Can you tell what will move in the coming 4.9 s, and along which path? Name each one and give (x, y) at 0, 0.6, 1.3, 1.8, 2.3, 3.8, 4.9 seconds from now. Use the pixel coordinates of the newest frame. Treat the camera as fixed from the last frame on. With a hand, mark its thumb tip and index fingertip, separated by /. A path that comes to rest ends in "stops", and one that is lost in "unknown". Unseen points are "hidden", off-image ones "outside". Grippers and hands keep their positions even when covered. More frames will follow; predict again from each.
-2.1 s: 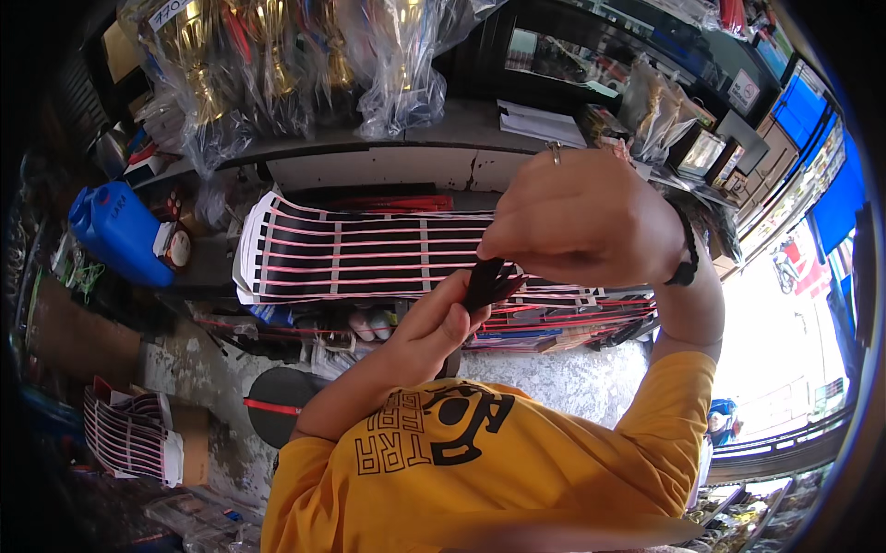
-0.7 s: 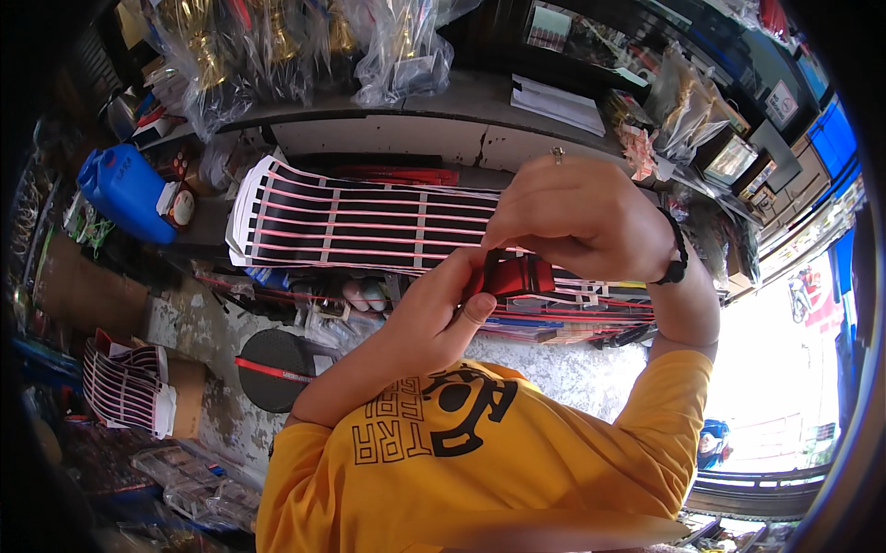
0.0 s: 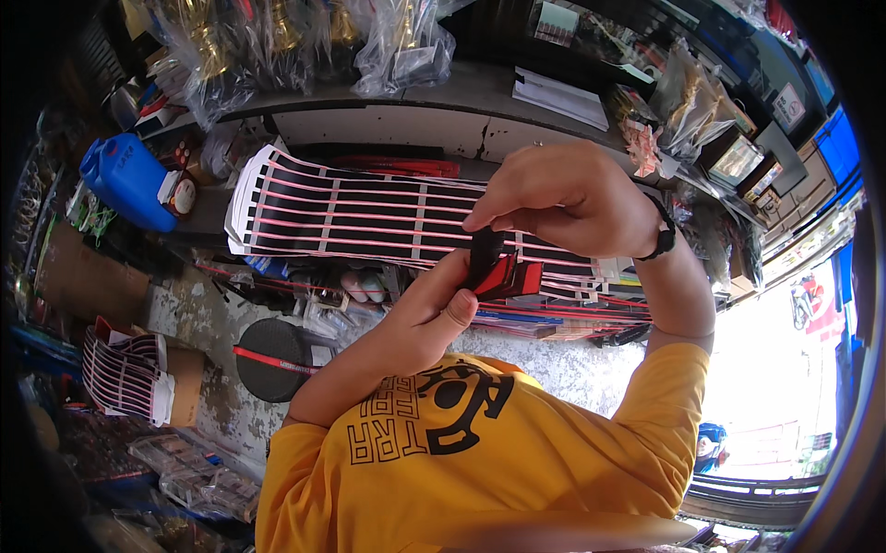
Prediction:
bundle of red and black printed lanyard ribbons: (498, 271) (501, 278) (509, 281) (496, 271) (506, 287) (485, 303) (505, 297)
left hand: (477, 296)/(493, 256) (476, 290)/(496, 269) (494, 296)/(507, 280) (487, 293)/(504, 260) (495, 302)/(527, 281) (464, 291)/(511, 264) (488, 307)/(500, 272)
right hand: (511, 218)/(479, 220) (547, 269)/(521, 249) (551, 287)/(515, 270) (539, 278)/(522, 269) (581, 324)/(579, 317) (509, 297)/(504, 282) (537, 296)/(528, 294)

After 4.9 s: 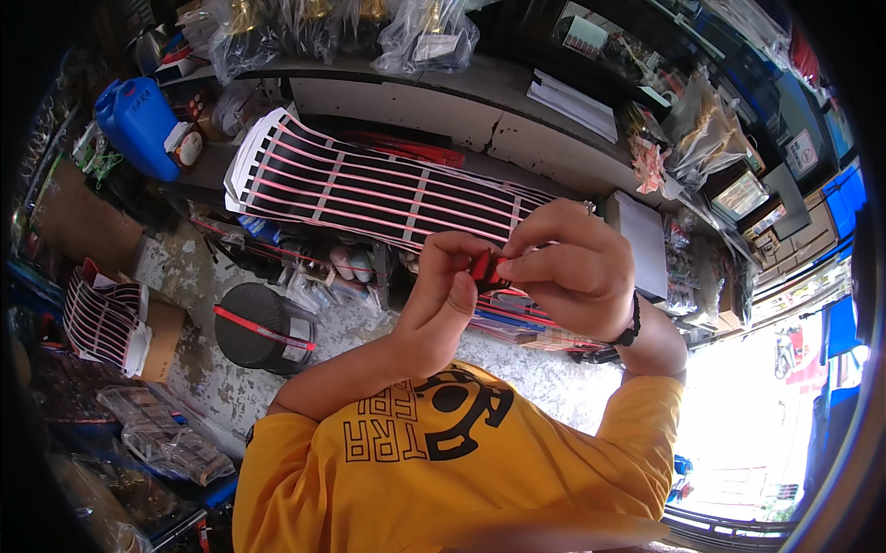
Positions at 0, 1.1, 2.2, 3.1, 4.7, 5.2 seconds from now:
bundle of red and black printed lanyard ribbons: (487, 271) (512, 234) (452, 209) (473, 208) (594, 175) (557, 228)
left hand: (469, 277)/(486, 248) (491, 229)/(521, 222) (424, 197)/(477, 226) (481, 200)/(465, 140) (475, 263)/(444, 264) (454, 278)/(445, 271)
right hand: (520, 277)/(510, 270) (528, 247)/(503, 220) (476, 168)/(475, 132) (426, 140)/(432, 141) unknown

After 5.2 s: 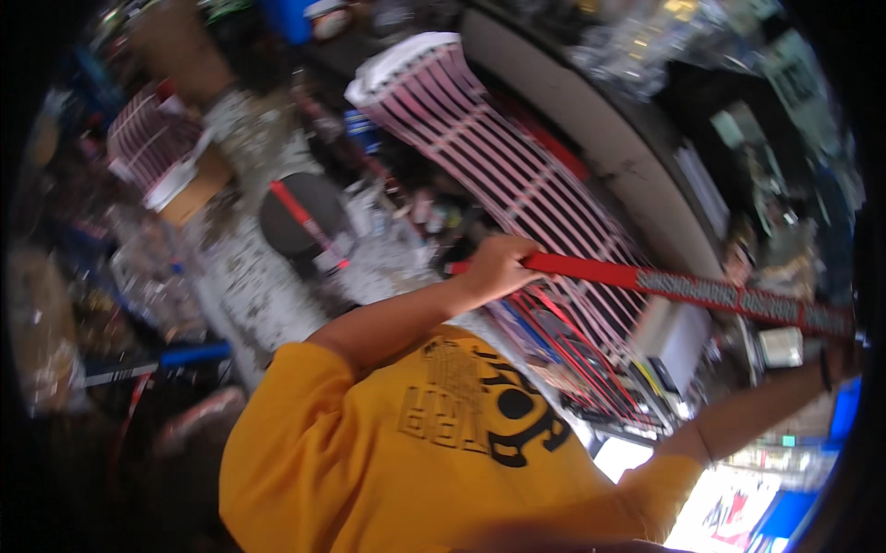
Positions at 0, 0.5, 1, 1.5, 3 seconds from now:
bundle of red and black printed lanyard ribbons: (658, 283) (555, 320) (420, 287) (318, 268) (300, 241)
left hand: (547, 276)/(543, 264) (383, 277)/(383, 265) (278, 217)/(272, 231) (239, 216)/(242, 203) (247, 168)/(251, 164)

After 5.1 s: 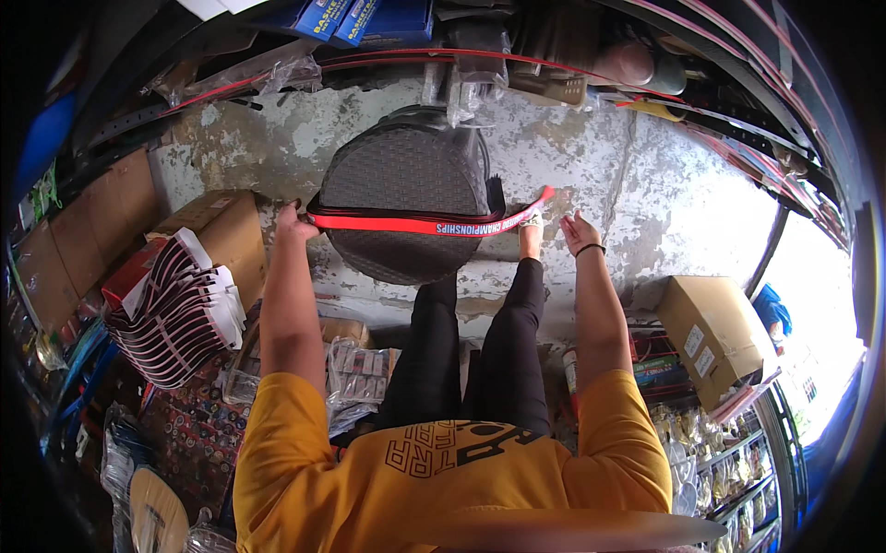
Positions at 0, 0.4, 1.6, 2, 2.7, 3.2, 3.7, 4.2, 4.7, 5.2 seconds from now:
bundle of red and black printed lanyard ribbons: (432, 225) (430, 225) (481, 269) stops
left hand: (296, 197)/(304, 195) (301, 200)/(313, 201) (410, 238)/(417, 199) (589, 244)/(616, 205) unknown
right hand: (598, 217)/(591, 221) (572, 211)/(568, 213) (587, 316)/(589, 313) (649, 327)/(649, 324) (755, 238)/(751, 232) unknown

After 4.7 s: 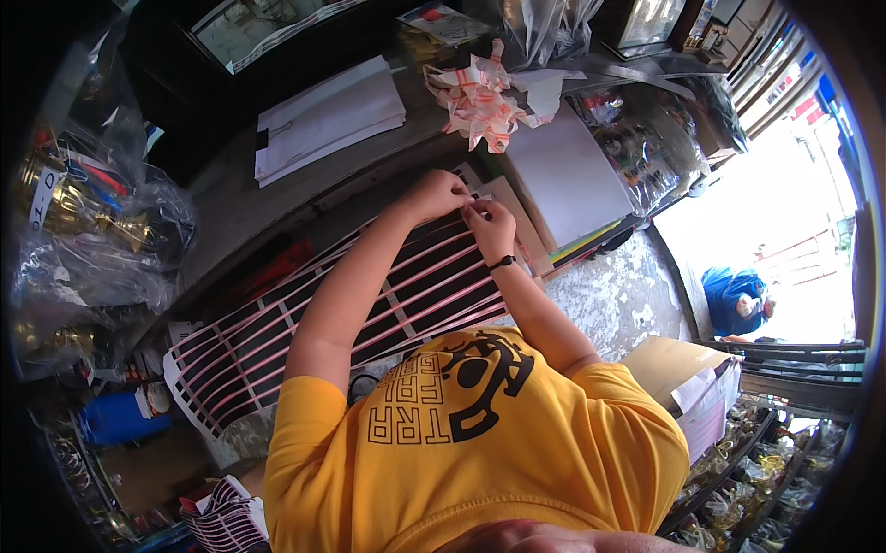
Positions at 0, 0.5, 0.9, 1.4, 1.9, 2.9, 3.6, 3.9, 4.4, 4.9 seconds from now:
strip of red-stained masking tape: hidden hidden hidden hidden (475, 210) (466, 203) (472, 211) (471, 216) (479, 226) (491, 232)
left hand: (470, 202)/(466, 199) (466, 202)/(461, 199) (465, 200)/(459, 198) (460, 188)/(462, 189) (453, 216)/(451, 213) (454, 210)/(453, 208) (468, 231)/(462, 201) (468, 244)/(456, 217) stops
right hand: (466, 206)/(474, 207) (464, 207)/(469, 206) (466, 209)/(472, 208) (466, 215)/(470, 211) (465, 217)/(468, 204) (463, 212)/(463, 204) (474, 206)/(475, 201) (472, 209)/(471, 206) (491, 224)/(490, 222) (502, 227)/(503, 221)

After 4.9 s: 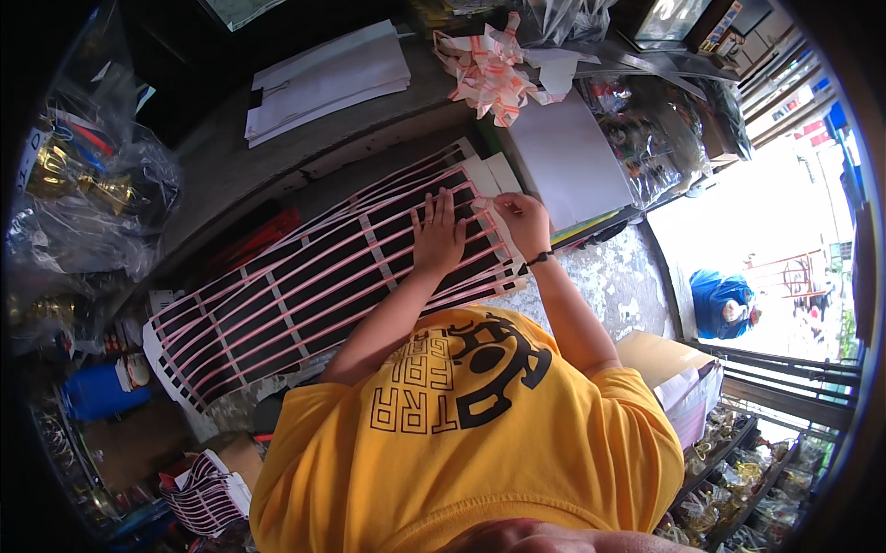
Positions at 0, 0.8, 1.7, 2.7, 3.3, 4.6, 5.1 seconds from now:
strip of red-stained masking tape: (487, 210) (485, 214) (502, 235) (537, 275) (656, 268) (521, 62) (537, 58)
left hand: (461, 223)/(448, 193) (473, 240)/(463, 211) stops
right hand: (499, 207)/(500, 201) (497, 219)/(497, 216) (533, 247)/(533, 244) (588, 286)/(588, 283) (688, 293)/(693, 279) (546, 62)/(531, 54) (590, 64)/(574, 55)

